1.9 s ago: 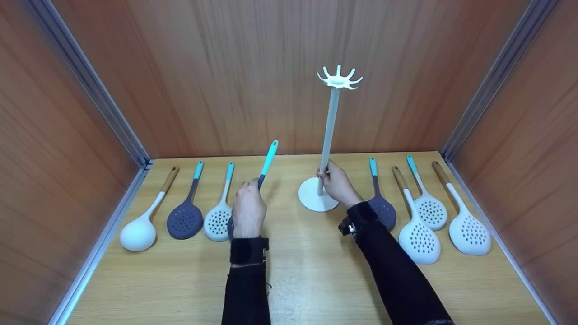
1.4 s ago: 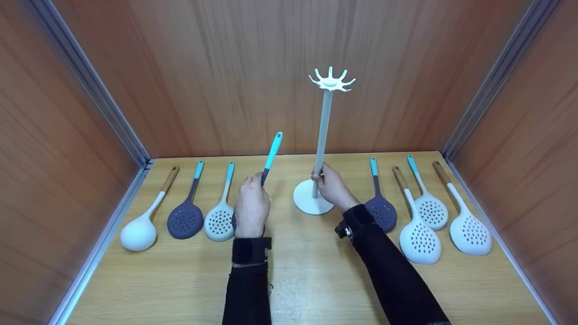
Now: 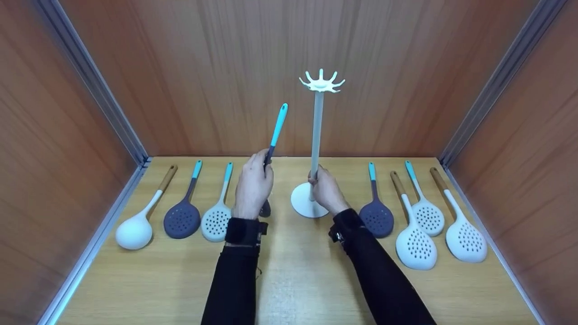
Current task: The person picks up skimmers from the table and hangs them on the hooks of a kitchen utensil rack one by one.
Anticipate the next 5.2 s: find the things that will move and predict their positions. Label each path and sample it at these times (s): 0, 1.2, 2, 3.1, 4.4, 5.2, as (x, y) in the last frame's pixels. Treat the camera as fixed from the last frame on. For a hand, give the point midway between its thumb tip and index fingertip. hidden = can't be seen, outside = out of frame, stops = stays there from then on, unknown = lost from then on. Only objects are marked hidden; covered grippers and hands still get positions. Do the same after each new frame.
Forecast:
dark gray skimmer with turquoise handle: (267, 163) (273, 130) (272, 119) (273, 118) (288, 129) (295, 131)
left hand: (264, 156) (273, 128) (272, 116) (270, 118) (283, 135) (287, 142)

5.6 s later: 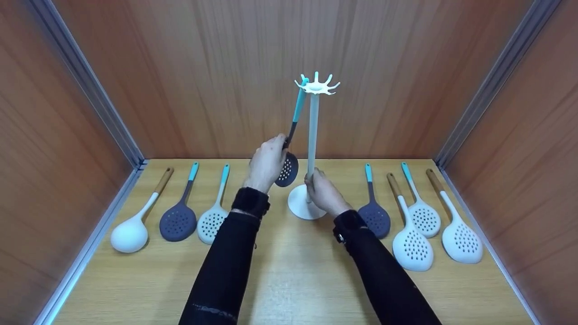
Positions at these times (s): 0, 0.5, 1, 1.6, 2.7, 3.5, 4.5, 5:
left hand: (283, 146) (284, 150) (286, 153) (283, 153) (262, 165) (243, 176) (226, 190) (225, 194)

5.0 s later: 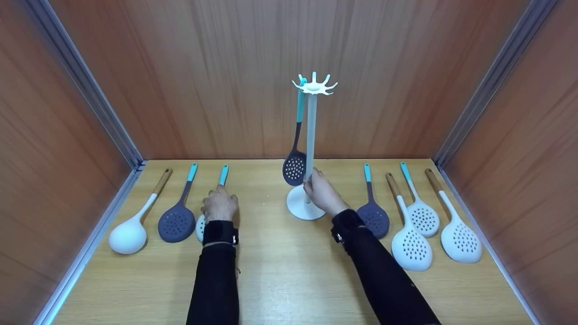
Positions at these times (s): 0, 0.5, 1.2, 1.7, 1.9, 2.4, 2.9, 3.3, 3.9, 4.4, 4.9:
white skimmer with turquoise handle: (216, 205) (217, 205) (218, 200) (221, 195) (222, 192) (224, 185) (226, 178) (227, 173) (229, 167) (230, 162) (232, 160)
left hand: (224, 195) (222, 194) (222, 190) (223, 188) (224, 185) (224, 179) (225, 173) (225, 169) (226, 165) (228, 161) (229, 159)

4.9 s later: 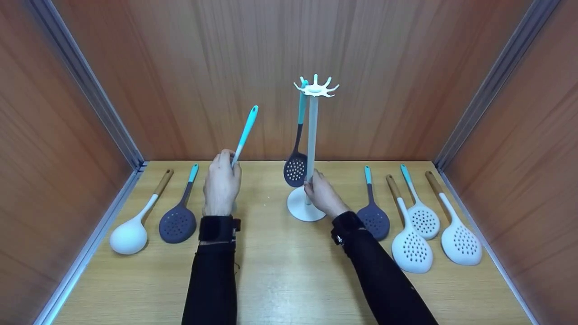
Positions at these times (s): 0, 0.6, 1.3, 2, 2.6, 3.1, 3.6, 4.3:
white skimmer with turquoise handle: (234, 161) (237, 158) (241, 154) (246, 150) (253, 142) (258, 137) (266, 134) (269, 136)
left hand: (231, 160) (233, 157) (238, 153) (244, 148) (250, 141) (255, 137) (263, 133) (265, 135)

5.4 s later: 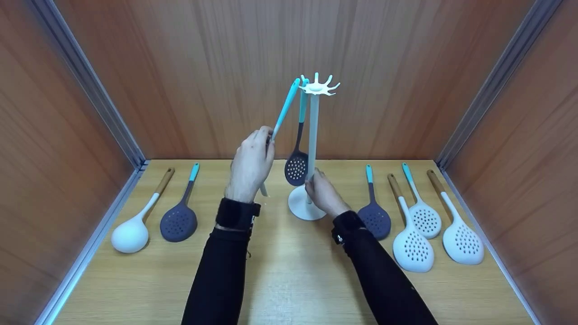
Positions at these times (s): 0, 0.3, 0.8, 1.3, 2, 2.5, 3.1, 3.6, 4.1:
white skimmer with turquoise handle: (272, 140) (272, 141) (274, 142) (278, 143) (283, 143) (287, 143) stops
left hand: (268, 138) (270, 139) (271, 141) (275, 143) (279, 146) (281, 149) (281, 152) stops

